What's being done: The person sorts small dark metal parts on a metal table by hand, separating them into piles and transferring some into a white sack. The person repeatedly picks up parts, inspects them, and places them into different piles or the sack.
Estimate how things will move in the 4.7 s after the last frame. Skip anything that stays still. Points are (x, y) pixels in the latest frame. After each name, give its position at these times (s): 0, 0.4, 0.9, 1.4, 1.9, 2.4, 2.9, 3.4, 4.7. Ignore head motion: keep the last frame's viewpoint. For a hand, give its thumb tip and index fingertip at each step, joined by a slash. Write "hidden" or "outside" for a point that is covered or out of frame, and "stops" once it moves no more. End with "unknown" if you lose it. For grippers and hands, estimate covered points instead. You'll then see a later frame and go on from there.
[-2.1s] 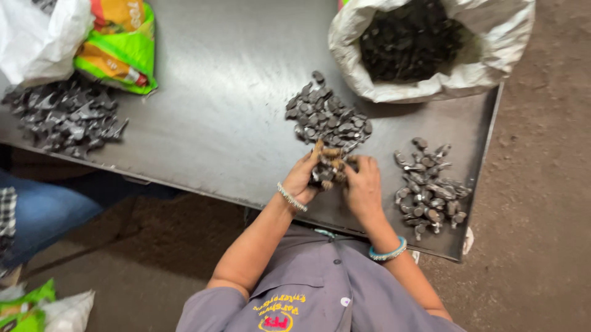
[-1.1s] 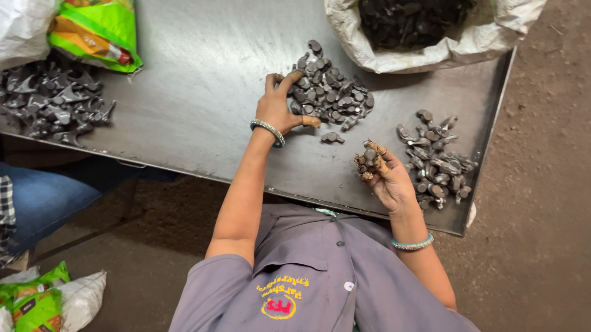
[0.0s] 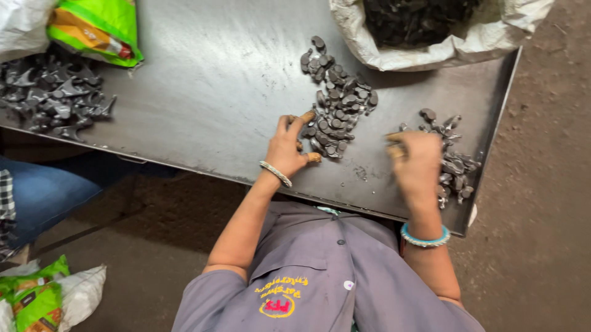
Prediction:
pile of small dark metal parts: (338, 106) (338, 103) (339, 102) (339, 93) stops
small metal rocker arm: hidden hidden (360, 156) (380, 159) (342, 158) hidden hidden hidden hidden
handful of dark metal parts: hidden hidden hidden hidden (333, 171) (321, 162) (326, 163) (329, 164) (322, 170)
left hand: (319, 159)/(310, 116) (321, 161)/(313, 127) (324, 161)/(314, 130) (343, 170)/(338, 140) (330, 153)/(345, 159) (320, 145)/(333, 146) (323, 144)/(343, 151) (327, 145)/(346, 151) (320, 147)/(335, 156)
right hand: (390, 150)/(392, 139) (356, 173)/(348, 156) (353, 164)/(364, 153) (387, 162)/(380, 153) (360, 164)/(358, 153) (374, 138)/(375, 128) (380, 157)/(380, 149) (382, 163)/(383, 153) (362, 164)/(368, 141)

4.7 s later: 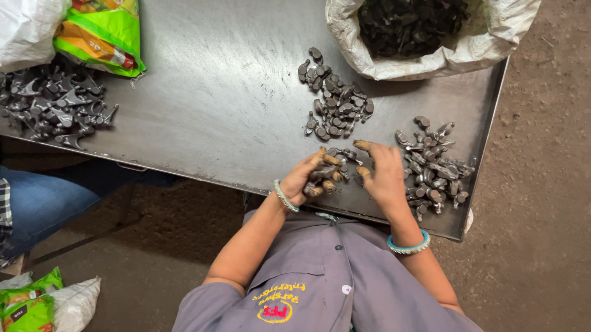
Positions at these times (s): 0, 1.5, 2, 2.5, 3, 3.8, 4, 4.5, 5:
handful of dark metal parts: (321, 175) (303, 172) (315, 186) (316, 177) (326, 188) (307, 177) (312, 180) (299, 174) (305, 175)
small metal rocker arm: hidden hidden (366, 153) (367, 163) (347, 174) hidden hidden hidden hidden
small metal rocker arm: hidden (345, 165) (345, 165) (345, 165) (345, 165) (360, 165) (356, 168) hidden hidden
small metal rocker arm: hidden (330, 156) (330, 156) (330, 156) (330, 156) (330, 156) (330, 156) (331, 152) (351, 163)
left hand: (319, 152)/(334, 162) (307, 153)/(316, 155) (330, 186)/(338, 179) (328, 175)/(335, 163) (334, 162)/(349, 171) (314, 159)/(330, 156) (320, 164)/(336, 159) (299, 150)/(317, 151) (308, 151)/(324, 152)
right hand: (360, 169)/(365, 147) (349, 156)/(337, 147) (369, 158)/(363, 146) (379, 163)/(378, 151) (358, 172)/(357, 165) (368, 170)/(372, 159) (368, 170)/(362, 162) (331, 163)/(332, 144) (366, 168)/(371, 153)

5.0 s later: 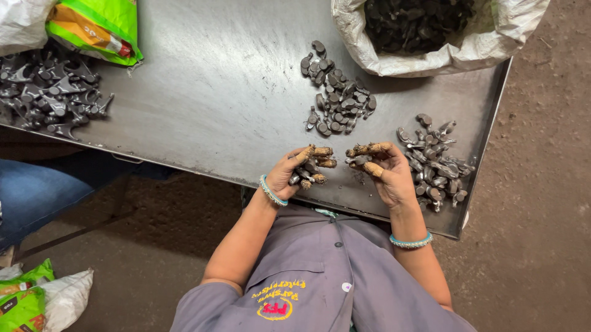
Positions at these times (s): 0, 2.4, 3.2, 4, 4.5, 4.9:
pile of small dark metal parts: (339, 95) hidden (327, 109) (334, 113) stops
small metal rocker arm: hidden hidden hidden (368, 153) (355, 164) hidden

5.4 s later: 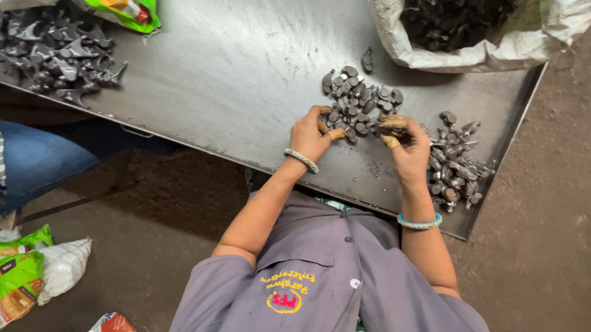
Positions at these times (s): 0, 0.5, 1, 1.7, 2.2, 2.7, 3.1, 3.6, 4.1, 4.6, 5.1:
small metal rocker arm: (388, 130) (370, 154) (352, 166) hidden hidden hidden hidden hidden hidden hidden hidden
handful of dark metal parts: (338, 160) (337, 161) (340, 172) (335, 158) (342, 165) (333, 163) (306, 149) (313, 151) (321, 159) (315, 151) (328, 158)
small metal rocker arm: hidden hidden hidden hidden hidden hidden (381, 135) (386, 163) (358, 156) hidden hidden
left hand: (345, 133)/(328, 112) (363, 163)/(356, 156) (346, 145)/(355, 150) (343, 144)/(345, 144) (358, 163)/(359, 156) (340, 140)/(349, 149) (310, 126)/(317, 123) (327, 129)/(321, 114) (327, 134)/(333, 129) (321, 130)/(330, 128) (344, 144)/(344, 138)
right hand: (381, 138)/(384, 121) (375, 162)/(377, 147) (363, 172)/(368, 158) (365, 166)/(366, 153) (378, 158)/(378, 148) (375, 141)/(377, 121) (374, 143)/(382, 122) (393, 166)/(395, 154) (366, 160)/(362, 150) (360, 130)/(347, 123) (380, 134)/(382, 124)

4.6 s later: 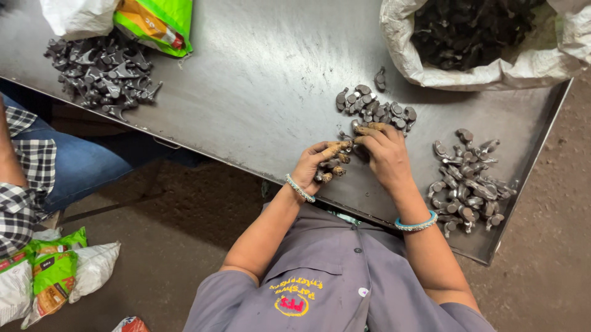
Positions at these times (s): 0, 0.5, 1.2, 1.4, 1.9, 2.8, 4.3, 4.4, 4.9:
handful of dark metal parts: (328, 166) (341, 173) (343, 179) (354, 187) (351, 180) (466, 16) hidden hidden hidden
small metal rocker arm: hidden hidden hidden hidden hidden hidden (388, 161) (387, 161) (411, 171)
handful of dark metal parts: hidden hidden hidden hidden hidden hidden (342, 172) (339, 166) (352, 161)
left hand: (334, 146)/(343, 144) (357, 159)/(358, 154) (356, 164)/(360, 160) (369, 171)/(370, 172) (355, 174)/(364, 168) outside (352, 148)/(361, 156) (348, 148)/(352, 150) (370, 161)/(365, 141)
right hand: (372, 146)/(359, 139) (393, 150)/(395, 141) (389, 165)/(391, 152) (389, 177)/(394, 163) (387, 177)/(395, 160) (374, 174)/(377, 159) (381, 172)/(390, 151) (379, 169)/(391, 150) (415, 176)/(410, 165)

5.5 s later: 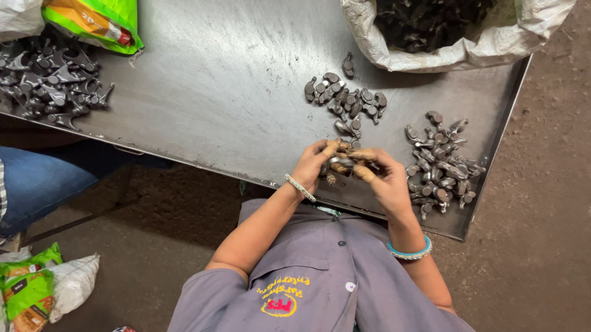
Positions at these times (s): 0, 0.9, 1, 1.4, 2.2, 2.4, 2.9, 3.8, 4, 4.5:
handful of dark metal parts: (330, 167) (331, 157) (330, 157) (334, 164) (316, 161) (319, 164) (329, 167) (327, 161) (317, 151) (318, 156)
small metal rocker arm: hidden hidden hidden hidden (357, 149) (373, 158) (377, 165) (441, 157) hidden hidden
small metal rocker arm: hidden hidden hidden hidden (345, 143) (345, 143) (345, 143) (345, 143) (345, 143) (360, 142)
left hand: (331, 142)/(341, 146) (349, 155)/(350, 142) (348, 153)/(349, 145) (341, 150)/(346, 150) (328, 152)/(331, 145) (333, 160)/(336, 152) (342, 160)/(345, 155) (341, 156)/(345, 146) (328, 140)/(331, 133) (326, 143)/(330, 139)
right hand: (360, 165)/(359, 151) (367, 172)/(392, 157) (369, 171)/(390, 155) (384, 169)/(377, 159) (355, 160)/(353, 142) (371, 162)/(376, 148) (389, 168)/(387, 153) (438, 160)/(444, 146) (383, 156)/(387, 142) (362, 150)/(368, 137)

